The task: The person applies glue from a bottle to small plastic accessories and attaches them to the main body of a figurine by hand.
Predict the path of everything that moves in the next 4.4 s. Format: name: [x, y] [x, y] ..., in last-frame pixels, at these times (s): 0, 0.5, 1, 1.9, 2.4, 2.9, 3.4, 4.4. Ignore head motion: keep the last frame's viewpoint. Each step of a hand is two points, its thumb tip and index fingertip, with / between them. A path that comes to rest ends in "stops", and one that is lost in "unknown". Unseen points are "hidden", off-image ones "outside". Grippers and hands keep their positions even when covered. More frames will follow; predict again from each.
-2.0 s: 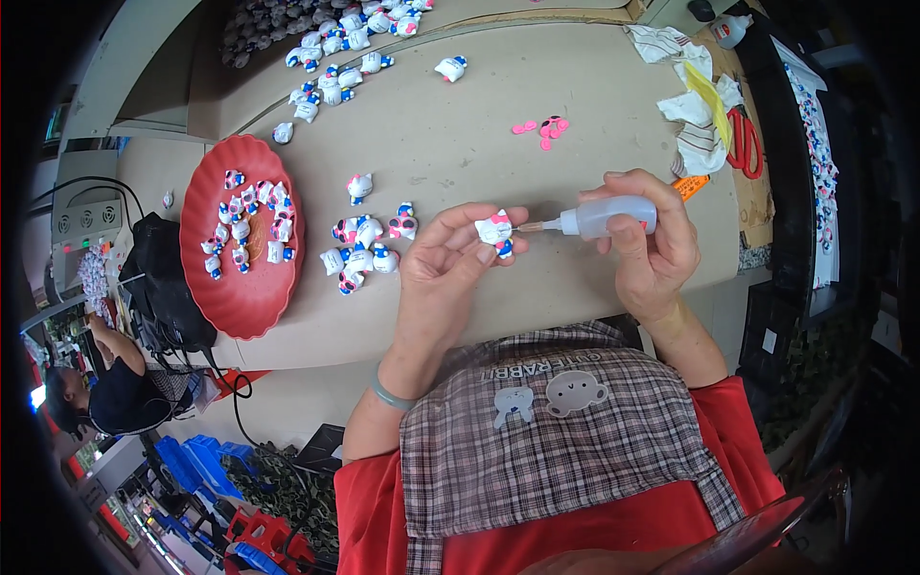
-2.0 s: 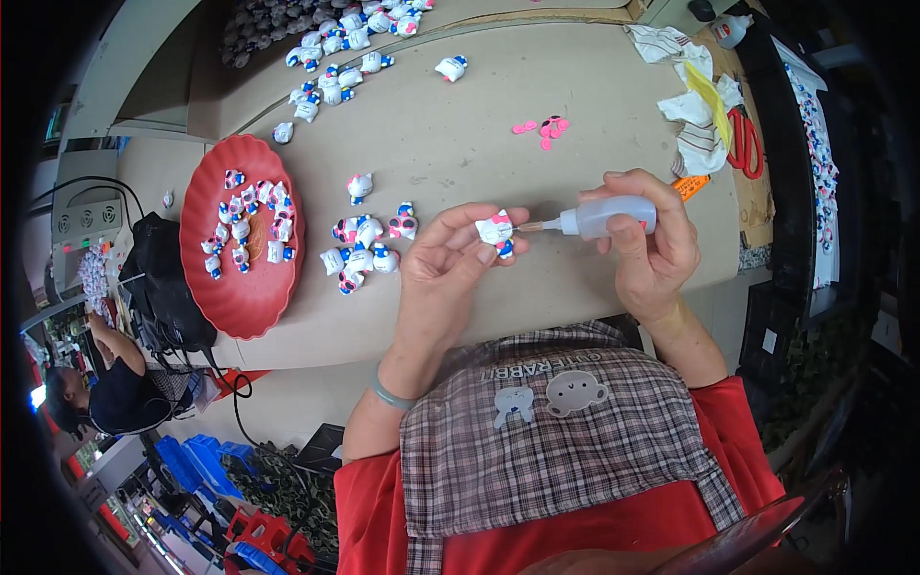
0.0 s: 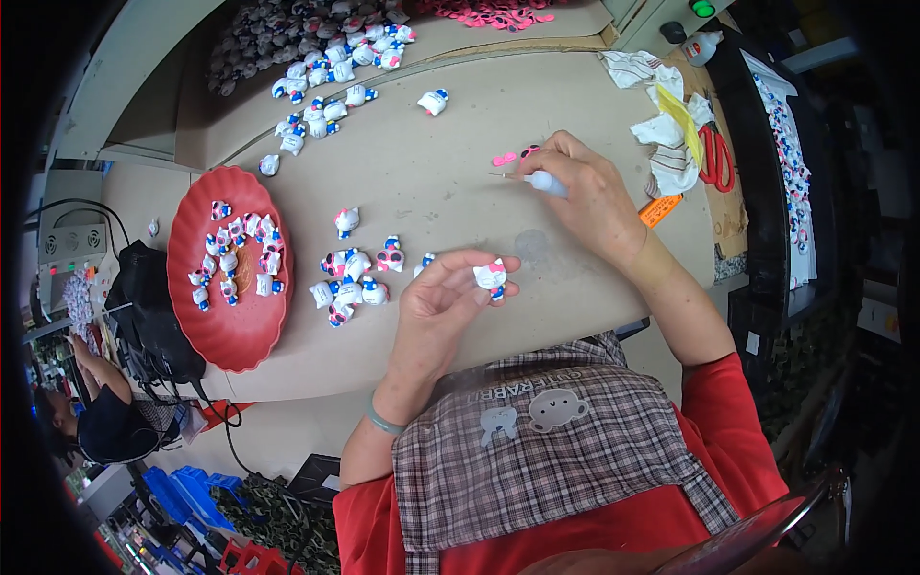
translucent glue bottle: [545, 181] [573, 169] [582, 215] [568, 245] [572, 255] [562, 254] [555, 272] [570, 251]
white and blue cat figurine with pink bow: hidden hidden [488, 270] [487, 273] [493, 264] [498, 267] [495, 273] [448, 260]
tiny pink sunglasses: hidden hidden [531, 234] [516, 266] [509, 279] [504, 275] [499, 281] [447, 262]
right hand: [544, 183]/[535, 168] [534, 183]/[530, 178] [541, 239]/[529, 219] [527, 262]/[528, 261] [529, 276]/[529, 271] [520, 272]/[523, 270] [511, 275]/[534, 268] [524, 262]/[536, 264]

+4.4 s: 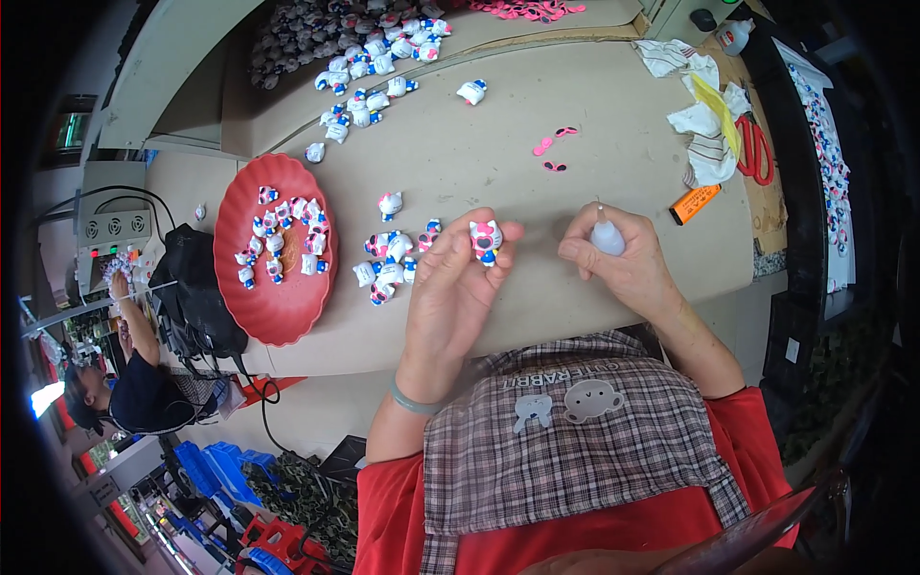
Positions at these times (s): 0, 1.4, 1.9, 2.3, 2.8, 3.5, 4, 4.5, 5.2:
translucent glue bottle: [607, 237] [622, 216] [637, 199] [630, 218] [622, 223] [619, 227] [615, 227] [625, 225] [627, 228]
white and blue cat figurine with pink bow: [486, 240] hidden [403, 220] stops
white and blue cat figurine with pink bow: [471, 92] [501, 130] [518, 229] stops
left hand: [457, 235]/[488, 212] [494, 122]/[503, 113] [513, 237]/[517, 196] [518, 251]/[517, 211] [515, 248]/[513, 212] [515, 248]/[515, 213] [520, 247]/[516, 210] [522, 251]/[523, 213] [515, 247]/[518, 210]
right hand: [561, 247]/[573, 249] [608, 222]/[605, 183] [626, 206]/[630, 165] [633, 213]/[631, 172] [617, 225]/[622, 184] [610, 234]/[622, 189] [606, 234]/[616, 191] [624, 230]/[627, 189] [619, 233]/[628, 190]

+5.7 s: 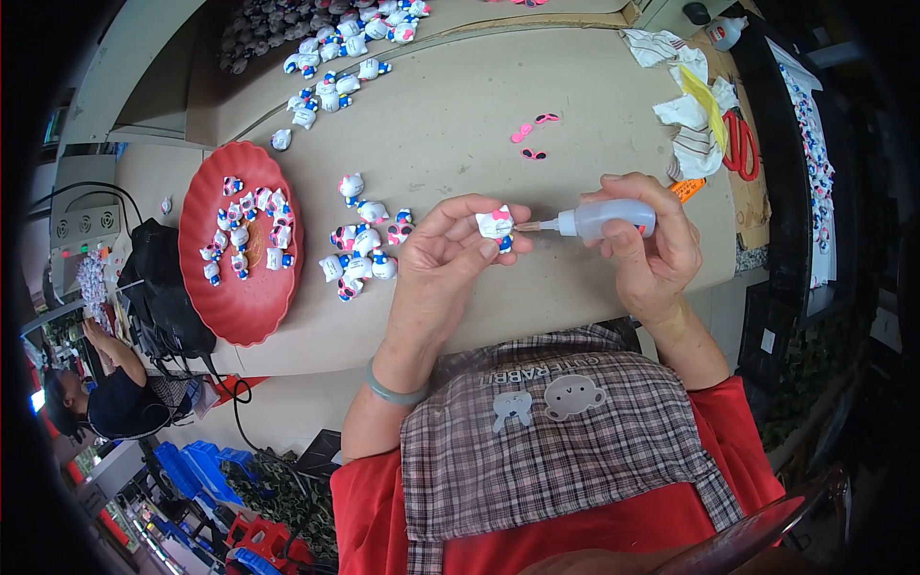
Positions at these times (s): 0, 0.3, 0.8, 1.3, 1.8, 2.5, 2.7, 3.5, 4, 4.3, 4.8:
translucent glue bottle: [607, 220] [613, 218] [626, 183] [574, 151] [538, 154] [609, 169] [600, 191] [589, 221] [584, 231] [586, 237] [590, 218]
white and blue cat figurine with pink bow: [496, 227] [491, 226] [488, 230] [494, 246] [499, 250] [508, 240] [513, 239] [518, 235] [518, 241] [516, 245] [505, 237]
tiny pink sunglasses: [533, 154] [533, 154] [533, 154] [533, 154] [541, 171] [553, 197] [544, 220] [529, 247] [527, 248] [524, 251] [516, 242]
left hand: [495, 241]/[499, 203] [489, 239]/[492, 202] [488, 245]/[490, 203] [490, 261]/[498, 216] [496, 265]/[504, 219] [512, 257]/[512, 210] [516, 253]/[521, 213] [521, 256]/[519, 210] [524, 255]/[527, 225] [520, 256]/[522, 229] [501, 243]/[507, 211]
right hand: [605, 224]/[609, 180] [606, 221]/[615, 181] [616, 191]/[623, 156] [552, 155]/[555, 141] [547, 159]/[539, 145] [565, 195]/[572, 186] [560, 216]/[567, 205] [544, 249]/[548, 239] [537, 247]/[550, 241] [535, 248]/[553, 243] [541, 231]/[553, 227]

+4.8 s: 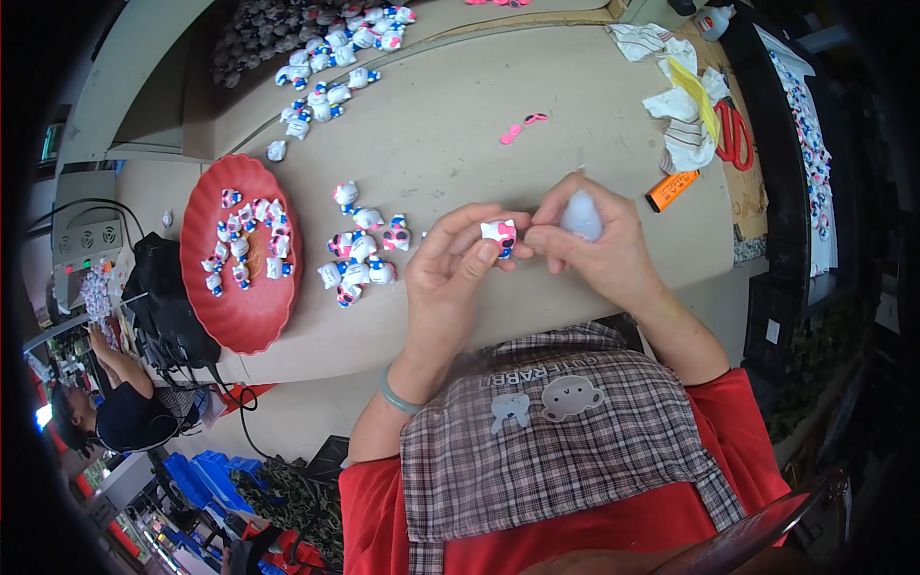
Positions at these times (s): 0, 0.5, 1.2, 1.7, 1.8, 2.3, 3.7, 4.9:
translucent glue bottle: [581, 216] [598, 205] [599, 204] [597, 205] [594, 206] [606, 202] [596, 210] [604, 207]
white and blue cat figurine with pink bow: [499, 237] [441, 238] [394, 212] stops
white and blue cat figurine: [325, 111] [325, 111] [351, 109] [369, 108] [380, 109] [468, 186] [485, 219] [487, 218]
left hand: [493, 244]/[498, 212] [425, 241]/[433, 206] [340, 125]/[338, 101] [375, 111]/[362, 97] [385, 116]/[374, 99] [467, 205]/[468, 158] [487, 234]/[482, 195] [483, 230]/[489, 192]
right hand: [532, 230]/[545, 226] [556, 217]/[561, 213] [560, 216]/[565, 213] [559, 220]/[561, 207] [564, 217]/[563, 191] [596, 206]/[589, 178] [585, 213]/[600, 171] [599, 205]/[603, 170]

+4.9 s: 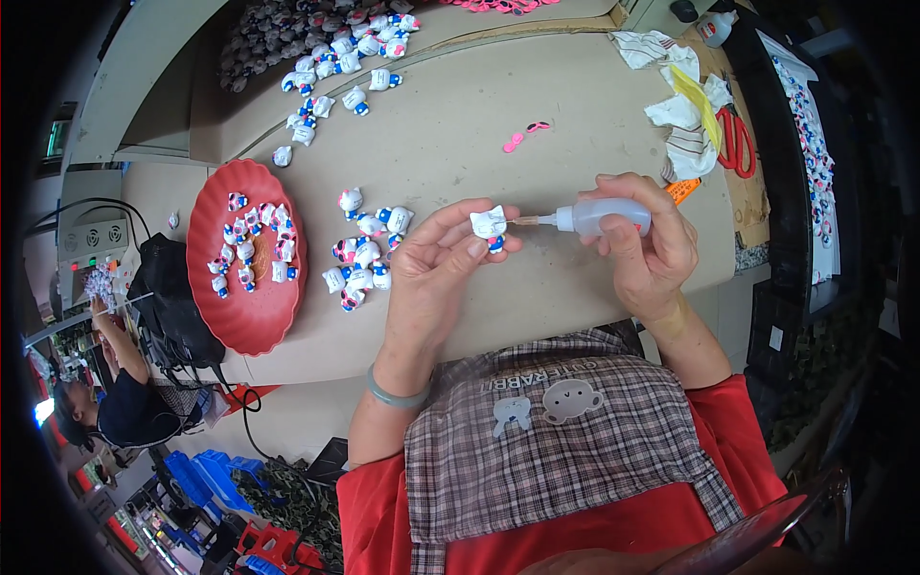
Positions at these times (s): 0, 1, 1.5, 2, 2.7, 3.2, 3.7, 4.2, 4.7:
translucent glue bottle: [604, 217] [599, 217] [617, 189] [558, 150] [559, 137] [604, 197] [599, 211] [580, 223] [575, 244]
white and blue cat figurine: [489, 227] [488, 226] [481, 223] [491, 249] [518, 268] [511, 258] stops
tiny pink sunglasses: [513, 142] [513, 142] [513, 142] [513, 142] [534, 180] [549, 210] [548, 237] [523, 257] [518, 264]
left hand: [485, 239]/[491, 201] [485, 239]/[488, 200] [477, 237]/[480, 198] [483, 261]/[492, 221] [509, 278]/[522, 242] [503, 269]/[511, 230] [506, 265]/[506, 226] [513, 266]/[511, 226] [518, 267]/[515, 234]
right hand: [599, 216]/[604, 181] [600, 214]/[598, 181] [612, 192]/[612, 151] [542, 158]/[535, 136] [526, 142]/[526, 140] [564, 213]/[552, 205] [562, 238]/[556, 230] [536, 258]/[549, 239] [532, 258]/[552, 242]

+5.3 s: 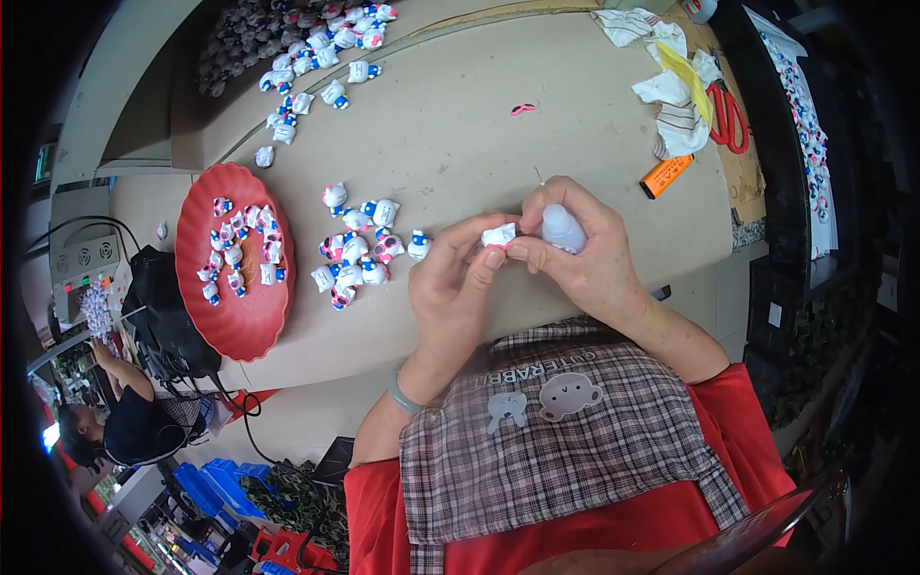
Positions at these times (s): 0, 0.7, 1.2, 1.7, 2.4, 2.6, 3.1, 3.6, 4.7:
translucent glue bottle: [561, 227] [598, 200] [593, 197] [601, 188] [601, 167] [607, 184] [605, 208] stops
white and blue cat figurine: [499, 237] [225, 254] hidden hidden hidden hidden hidden hidden hidden
white and blue cat figurine with pink bow: [362, 70] [362, 70] [401, 88] [451, 115] [486, 230] [488, 234] [490, 235] [487, 231] [487, 227]
left hand: [499, 250]/[491, 220] [233, 260]/[219, 238] [367, 45]/[372, 26] [457, 123]/[448, 97] [485, 239]/[493, 192] [491, 248]/[492, 200] [493, 250]/[486, 202] [493, 248]/[481, 204] [487, 242]/[483, 194]
right hand: [515, 244]/[533, 225] [554, 214]/[562, 207] [553, 209]/[560, 203] [575, 198]/[576, 167] [602, 162]/[599, 131] [630, 173]/[606, 140] [610, 210]/[610, 166] [595, 217]/[601, 177] [605, 212]/[609, 173]

